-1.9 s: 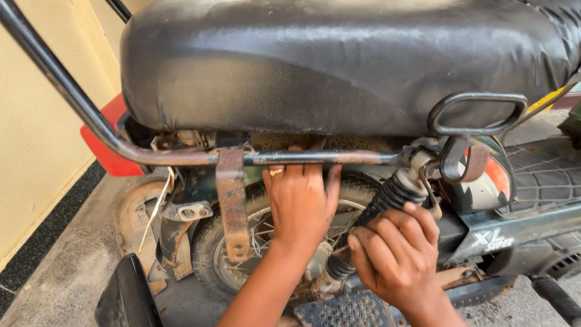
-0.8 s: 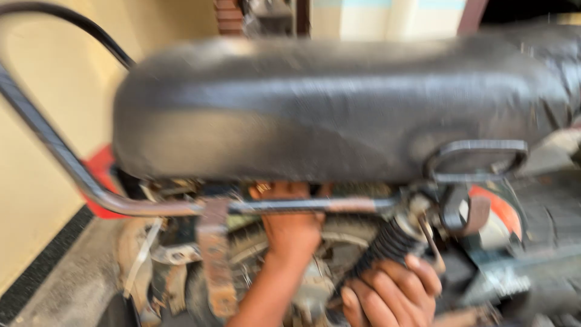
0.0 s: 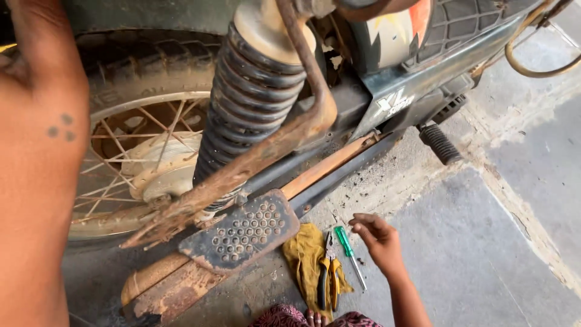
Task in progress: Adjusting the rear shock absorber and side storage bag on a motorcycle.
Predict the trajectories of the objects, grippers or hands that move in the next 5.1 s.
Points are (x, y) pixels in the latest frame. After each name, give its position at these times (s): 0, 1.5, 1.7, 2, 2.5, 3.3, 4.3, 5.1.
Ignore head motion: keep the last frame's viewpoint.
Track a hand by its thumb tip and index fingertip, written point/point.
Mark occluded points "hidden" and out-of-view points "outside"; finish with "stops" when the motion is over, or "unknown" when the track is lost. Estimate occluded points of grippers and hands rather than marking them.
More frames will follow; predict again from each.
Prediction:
green-handled screwdriver: (350, 255) hidden (472, 103) (445, 54) outside (393, 2) (415, 44) (412, 43)
left hand: (39, 72)/(36, 83) (75, 14)/outside (63, 25)/outside (64, 35)/outside (90, 43)/outside (75, 44)/(13, 4) (55, 43)/outside (79, 44)/outside

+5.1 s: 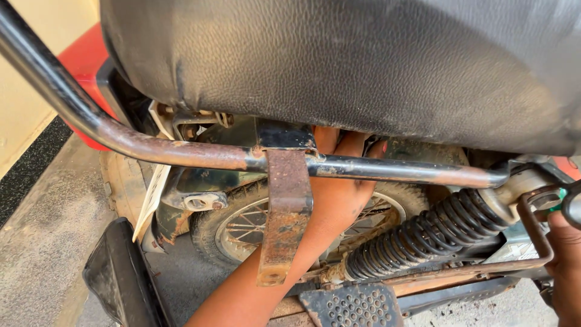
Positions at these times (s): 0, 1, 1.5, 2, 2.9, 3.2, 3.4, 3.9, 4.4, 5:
green-handled screwdriver: (556, 200) hidden hidden hidden (505, 166) (505, 162) (513, 163) (512, 175) (518, 185) (531, 185)
left hand: (383, 149)/(374, 126) (387, 153)/(381, 130) (389, 155)/(381, 131) (376, 147)/(374, 122) (373, 159)/(368, 126) (371, 157)/(365, 128) (365, 150)/(355, 127) (366, 149)/(360, 121) (371, 154)/(353, 119) (378, 157)/(368, 139)

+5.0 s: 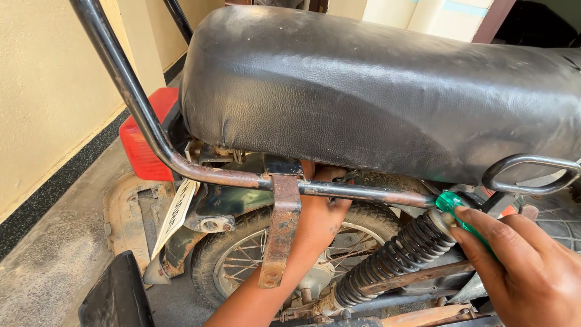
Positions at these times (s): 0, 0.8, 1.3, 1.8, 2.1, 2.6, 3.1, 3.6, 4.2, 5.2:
green-handled screwdriver: (448, 202) (448, 205) (449, 203) (447, 205) (445, 205) (462, 219) (436, 189) (436, 187) (427, 193) (418, 185)
left hand: (352, 189)/(344, 175) (347, 197)/(343, 168) (339, 198)/(341, 168) (335, 189)/(337, 167) (336, 185)/(336, 165) (339, 187)/(341, 169) (342, 198)/(343, 176) (341, 197)/(336, 183) (334, 186)/(330, 160) (344, 196)/(332, 178)
right hand: (458, 229)/(466, 207) (456, 231)/(467, 217) (456, 229)/(469, 216) (455, 233)/(469, 221) (453, 234)/(468, 222) (471, 259)/(482, 238) (443, 217)/(451, 202) (444, 208)/(457, 196) (443, 211)/(453, 197) (430, 199)/(440, 186)

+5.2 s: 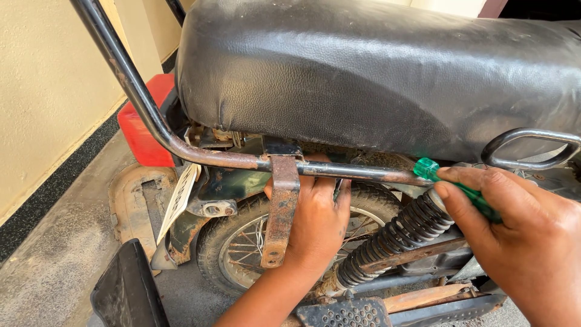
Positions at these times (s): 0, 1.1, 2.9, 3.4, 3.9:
green-handled screwdriver: (427, 169) (446, 174) (476, 188) (460, 210) (447, 226)
black cable with white wire ends: (261, 227) (261, 227) (261, 227) (261, 227) (266, 211)
left hand: (349, 183)/(336, 165) (345, 170)/(337, 152) (306, 198)/(291, 170) (314, 268)/(317, 249) (238, 225)/(269, 222)
right hand: (440, 183)/(451, 170) (453, 200)/(465, 188) (489, 225)/(501, 204) unknown

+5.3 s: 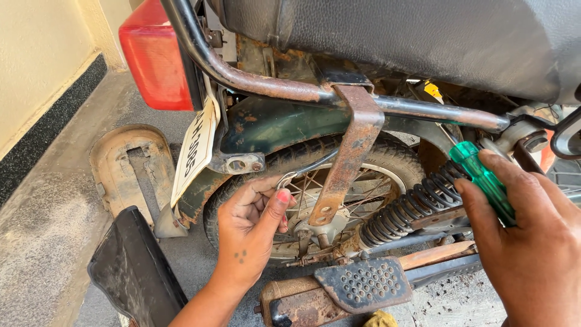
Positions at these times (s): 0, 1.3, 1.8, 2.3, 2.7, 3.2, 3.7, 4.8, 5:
green-handled screwdriver: (465, 154) (457, 194) (446, 191) (463, 201) (443, 194) (440, 192) (441, 193) (488, 160) (488, 159)
black cable with white wire ends: (303, 170) (306, 172) (310, 189) stops
left hand: (285, 195)/(289, 182) (285, 197)/(288, 184) (296, 206)/(297, 193) (296, 206)/(294, 191) stops
right hand: (464, 181)/(490, 156) (473, 229)/(489, 197) (463, 224)/(480, 192) (478, 233)/(493, 200) (456, 222)/(469, 192) (454, 222)/(468, 191) (454, 222)/(469, 190) (494, 190)/(513, 175) (495, 192)/(513, 175)

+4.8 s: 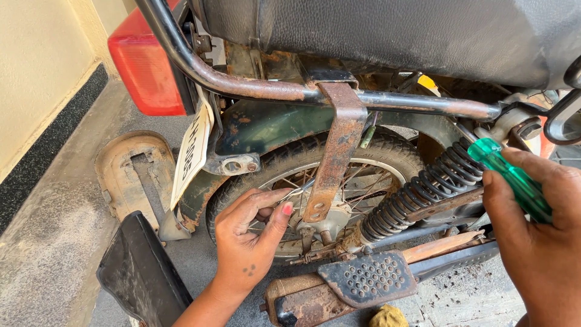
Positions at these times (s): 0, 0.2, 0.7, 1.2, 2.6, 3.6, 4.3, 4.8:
green-handled screwdriver: (484, 151) (484, 150) (492, 138) (483, 134) (490, 136) (487, 150) (575, 157) outside
black cable with white wire ends: (305, 186) (306, 186) (309, 187) (306, 189) (305, 188) (284, 186) (260, 149) (259, 165)
left hand: (291, 206)/(287, 191) (290, 207)/(288, 192) (294, 207)/(291, 192) (294, 207)/(290, 191) (292, 207)/(289, 191) (272, 203)/(269, 187) (241, 161)/(230, 147) (250, 172)/(242, 159)
right hand: (492, 182)/(510, 165) (493, 183)/(510, 166) (501, 174)/(517, 154) (490, 171)/(507, 156) (493, 173)/(513, 156) (495, 169)/(517, 156) unknown

